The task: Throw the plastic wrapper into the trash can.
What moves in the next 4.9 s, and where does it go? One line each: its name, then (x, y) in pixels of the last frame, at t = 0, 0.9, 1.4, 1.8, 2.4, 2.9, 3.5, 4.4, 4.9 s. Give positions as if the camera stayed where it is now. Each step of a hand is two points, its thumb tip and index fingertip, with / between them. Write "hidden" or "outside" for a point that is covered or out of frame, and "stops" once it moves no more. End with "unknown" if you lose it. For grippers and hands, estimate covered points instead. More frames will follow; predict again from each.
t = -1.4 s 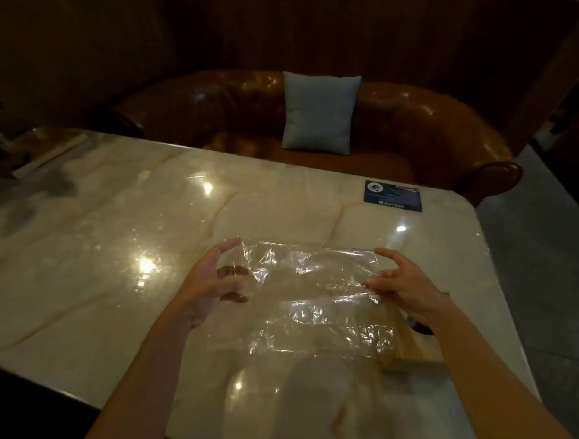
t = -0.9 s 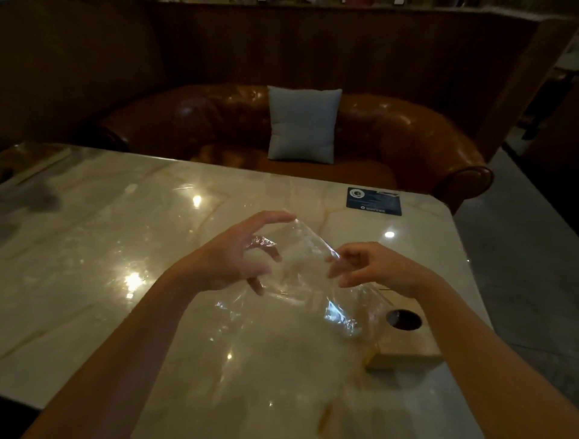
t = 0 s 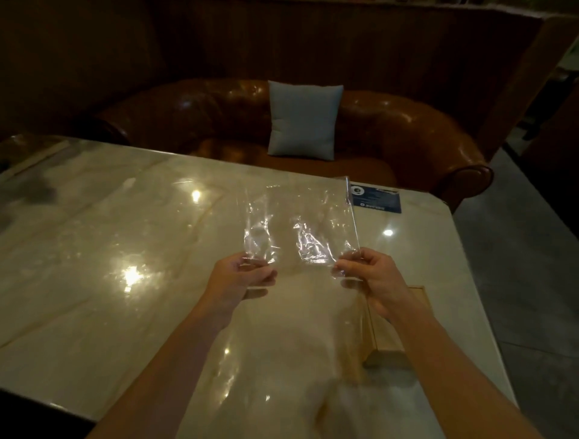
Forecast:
clear plastic wrapper: (301, 234) (306, 313) (328, 339) (338, 335) (333, 311) (404, 320) (539, 368) (501, 386) (464, 401)
left hand: (271, 269)/(267, 266) (253, 274)/(264, 271) (257, 273)/(268, 287) (321, 332)/(321, 325) (313, 291)/(311, 289) (389, 301)/(387, 298) (526, 332)/(530, 331) (495, 386)/(491, 364) (455, 414)/(449, 398)
right hand: (335, 264)/(339, 260) (360, 281)/(354, 276) (359, 293)/(353, 260) (345, 294)/(332, 271) (361, 300)/(363, 296) (445, 317)/(451, 311) outside (508, 397)/(522, 391) (462, 426)/(475, 425)

